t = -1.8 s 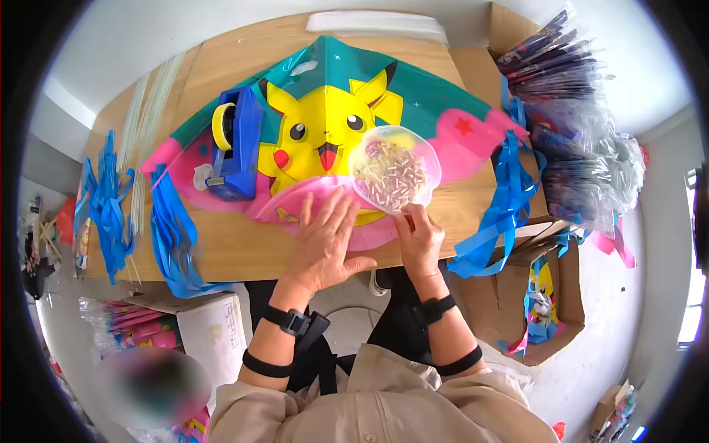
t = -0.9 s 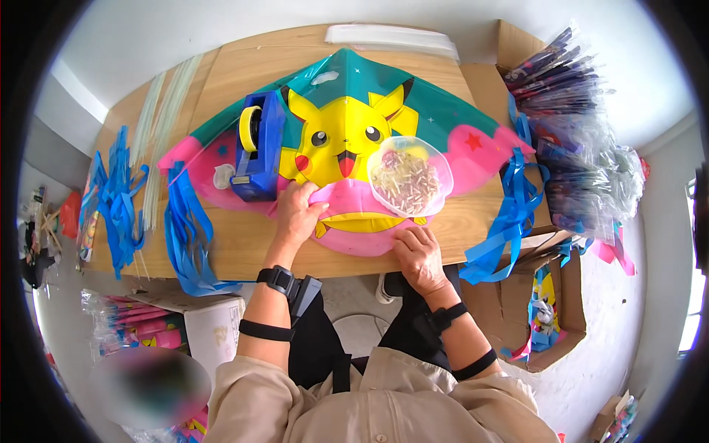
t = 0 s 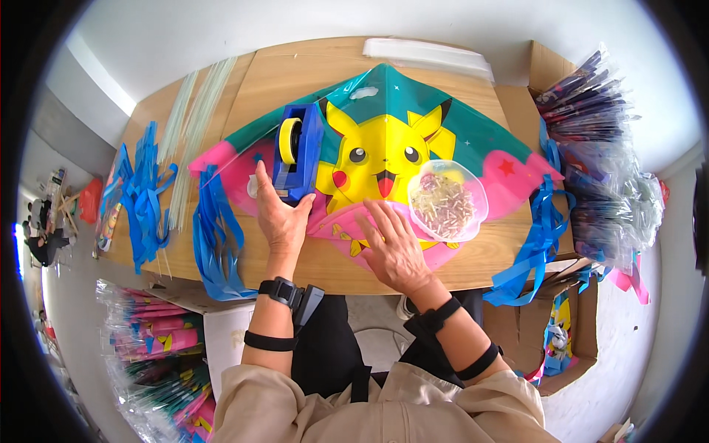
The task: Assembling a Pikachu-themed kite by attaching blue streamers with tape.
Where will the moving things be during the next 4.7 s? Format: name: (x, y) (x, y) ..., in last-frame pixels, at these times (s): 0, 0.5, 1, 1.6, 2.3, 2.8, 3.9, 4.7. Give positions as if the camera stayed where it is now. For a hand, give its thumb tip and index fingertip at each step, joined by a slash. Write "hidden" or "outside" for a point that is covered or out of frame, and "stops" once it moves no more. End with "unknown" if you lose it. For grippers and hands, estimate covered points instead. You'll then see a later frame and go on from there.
bunch of blue streamers: hidden hidden hidden hidden (150, 236) (136, 207) (253, 348) (362, 327)
left hand: (312, 197)/(261, 162) (307, 196)/(265, 153) (308, 197)/(260, 161) (164, 249)/(157, 246) (155, 242)/(152, 236) (125, 215)/(125, 212) (277, 421)/(284, 418) (358, 327)/(375, 325)
right hand: (369, 251)/(364, 217) (347, 232)/(353, 218) (347, 222)/(351, 191) (322, 283)/(315, 278) (324, 275)/(319, 272) (323, 276)/(320, 273) (222, 263)/(216, 268) (365, 337)/(354, 350)

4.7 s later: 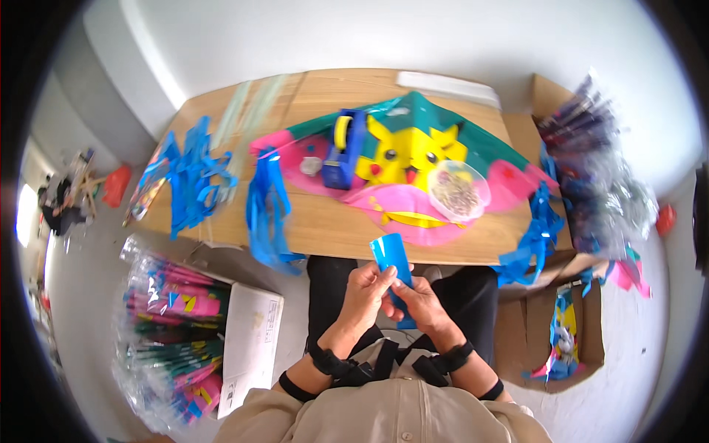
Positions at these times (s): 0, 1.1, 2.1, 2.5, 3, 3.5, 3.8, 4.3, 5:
bunch of blue streamers: (393, 271) (411, 265) (408, 262) (442, 264) (446, 261) (447, 263) (438, 259) (435, 262) (406, 268)
single blue streamer: hidden hidden hidden (390, 263) (388, 265) (417, 272) (418, 251) stops
left hand: (391, 266)/(404, 271) (293, 188)/(303, 168) (406, 258)/(403, 262) (396, 264)/(391, 265) (396, 266)/(391, 261) (364, 252)/(355, 240) (403, 268)/(416, 246) (408, 277)/(416, 254) (408, 280)/(417, 257)
right hand: (394, 282)/(383, 295) (413, 270)/(405, 277) (413, 267)/(401, 269) (437, 266)/(427, 268) (426, 266)/(427, 271) (426, 267)/(428, 272) (421, 262)/(422, 268) (427, 269)/(431, 265) (417, 278)/(424, 252)

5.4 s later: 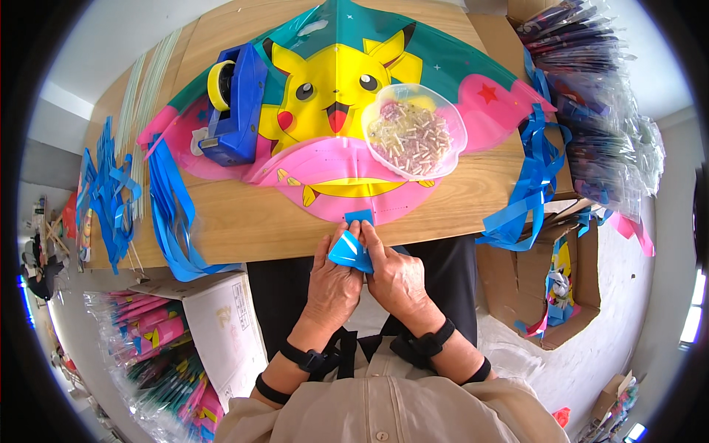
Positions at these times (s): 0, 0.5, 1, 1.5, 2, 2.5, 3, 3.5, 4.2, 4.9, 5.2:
bunch of blue streamers: (352, 253) (348, 257) (347, 257) (348, 257) (347, 256) (346, 257) (351, 261) (352, 262) (348, 261) (367, 237) (372, 241)
left hand: (357, 266)/(364, 233) (235, 199)/(234, 174) (212, 130)/(213, 130) (201, 142)/(203, 143) (211, 152)/(211, 158) (304, 194)/(309, 194) (341, 208)/(350, 211) (345, 210)/(352, 215) (334, 205)/(341, 194) (364, 244)/(366, 255) (368, 243)/(367, 245)
right hand: (374, 266)/(370, 222) (377, 265)/(376, 220) (376, 267)/(373, 221) (375, 268)/(373, 221) (375, 268)/(373, 221) (374, 268)/(372, 221) (370, 268)/(372, 221) (371, 265)/(371, 221) (366, 271)/(370, 222) (365, 264)/(370, 249) (381, 249)/(368, 248)

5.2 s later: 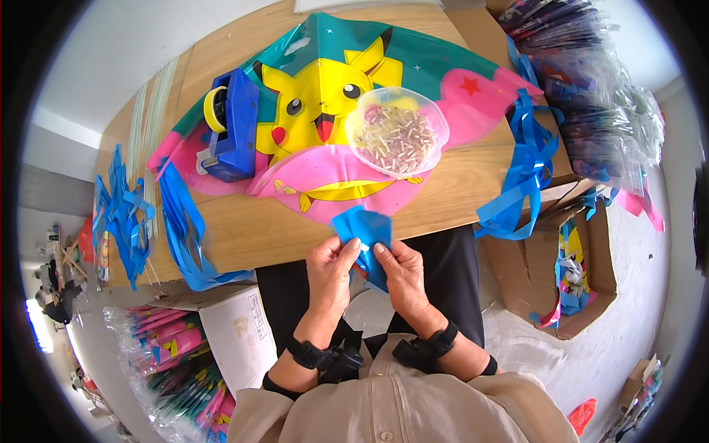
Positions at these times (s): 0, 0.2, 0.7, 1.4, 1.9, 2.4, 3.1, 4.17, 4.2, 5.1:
bunch of blue streamers: (367, 239) (373, 240) (419, 231) (428, 238) (426, 230) (428, 230) (379, 245) stops
single blue streamer: hidden hidden (355, 237) (380, 246) (388, 227) (388, 225) (386, 216) stops
left hand: (362, 242)/(362, 243) (362, 242)/(363, 244) (366, 244)/(364, 244) (336, 243)/(321, 234) (393, 265)/(386, 224) (396, 265)/(387, 224) (387, 257)/(389, 223) (206, 153)/(210, 155) (207, 152)/(210, 154) (212, 172)/(210, 176)
right hand: (376, 247)/(364, 247) (376, 247)/(367, 246) (413, 233)/(400, 231) (394, 245)/(397, 250) (396, 236)/(396, 243) (398, 238)/(400, 241) (394, 258)/(396, 216) stops

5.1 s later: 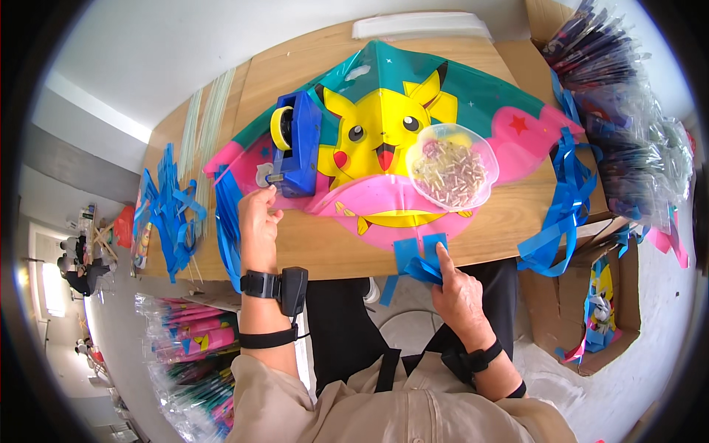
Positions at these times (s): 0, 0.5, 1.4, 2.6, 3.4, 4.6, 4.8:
bunch of blue streamers: (423, 270) (420, 270) (424, 275) (421, 270) (458, 195) (405, 275) (405, 271)
left hand: (271, 186)/(270, 190) (331, 207)/(332, 210) (414, 229)/(422, 232) (401, 215)/(400, 198) (403, 266)/(408, 241) (262, 199)/(267, 176) (265, 193)/(264, 181)
right hand: (441, 287)/(444, 245) (438, 286)/(443, 246) (439, 287)/(441, 245) (442, 287)/(439, 245) (458, 220)/(464, 207) (406, 278)/(398, 282) (406, 273)/(397, 275)

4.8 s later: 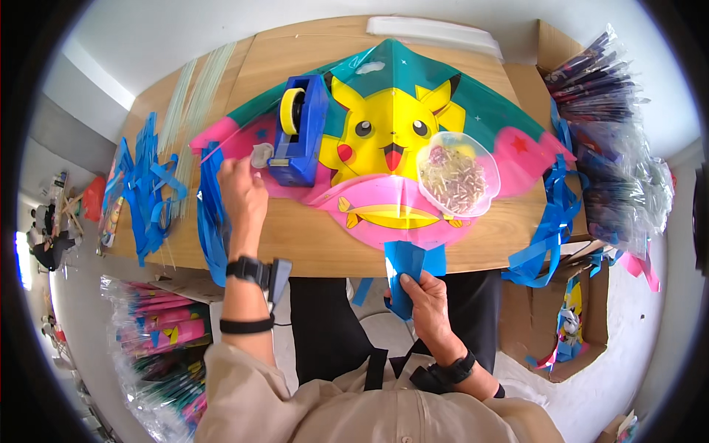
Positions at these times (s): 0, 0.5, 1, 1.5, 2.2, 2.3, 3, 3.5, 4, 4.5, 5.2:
bunch of blue streamers: (403, 274) (398, 275) (401, 274) (407, 272) (458, 273) (442, 280) (421, 258) (414, 273) (393, 279) (391, 280) (386, 280)
single blue streamer: hidden hidden hidden hidden (372, 269) (385, 273) (393, 257) (395, 249) stops
left hand: (259, 177)/(259, 163) (384, 267)/(379, 278) (391, 271)/(387, 276) (394, 271)/(391, 275) (372, 270)/(370, 268) (381, 274)/(378, 271) (370, 276)/(375, 248) (400, 299)/(394, 261) (400, 299)/(395, 259) (398, 298)/(395, 260) (390, 292)/(394, 258)
right hand: (404, 276)/(395, 276) (403, 280)/(392, 281) (402, 280)/(396, 273) (409, 277)/(404, 273) (442, 281)/(434, 280) (414, 292)/(416, 281) (399, 266)/(402, 273) (408, 279)/(413, 260) (408, 290)/(405, 253) (407, 291)/(402, 253) (400, 294)/(402, 255)

